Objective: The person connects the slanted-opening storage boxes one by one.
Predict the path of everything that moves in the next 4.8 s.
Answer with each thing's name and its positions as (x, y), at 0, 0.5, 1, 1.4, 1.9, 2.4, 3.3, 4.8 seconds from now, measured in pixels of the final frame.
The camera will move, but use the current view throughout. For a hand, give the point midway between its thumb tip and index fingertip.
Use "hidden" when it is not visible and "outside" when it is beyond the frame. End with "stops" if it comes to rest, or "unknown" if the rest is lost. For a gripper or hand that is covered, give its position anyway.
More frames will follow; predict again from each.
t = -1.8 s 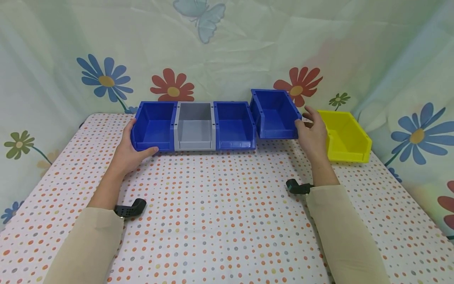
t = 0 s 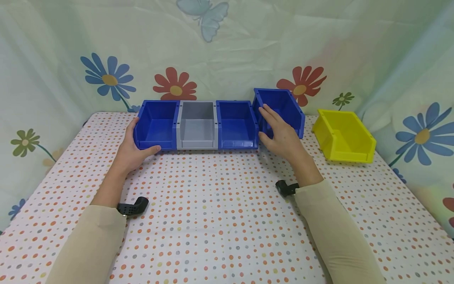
blue storage box: (279, 113) (279, 113) (279, 115) (279, 117) (278, 120) (278, 120) (276, 125) (276, 126)
right hand: (270, 121) (269, 121) (269, 122) (269, 123) (269, 126) (269, 125) (267, 132) (325, 109)

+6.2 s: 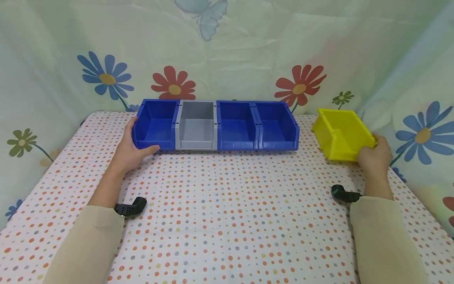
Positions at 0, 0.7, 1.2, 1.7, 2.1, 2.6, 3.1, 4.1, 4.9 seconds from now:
yellow storage box: (344, 135) (344, 131) (345, 124) (343, 116) (333, 114) (324, 112) (322, 112) (318, 114) (319, 114)
right hand: (382, 142) (384, 139) (381, 129) (377, 121) (369, 119) (360, 116) (357, 116) (359, 114) (320, 113)

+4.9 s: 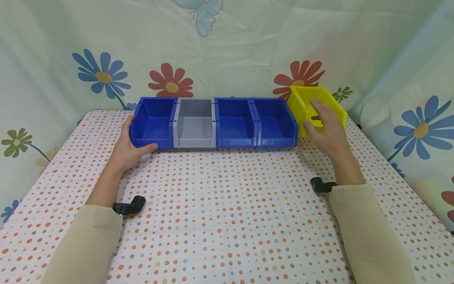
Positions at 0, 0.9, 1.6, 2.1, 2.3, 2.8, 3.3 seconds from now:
yellow storage box: (317, 110) (317, 110) (317, 112) (316, 116) (315, 117) (314, 119) (314, 122)
right hand: (319, 110) (310, 115) (311, 116) (308, 119) (307, 121) stops

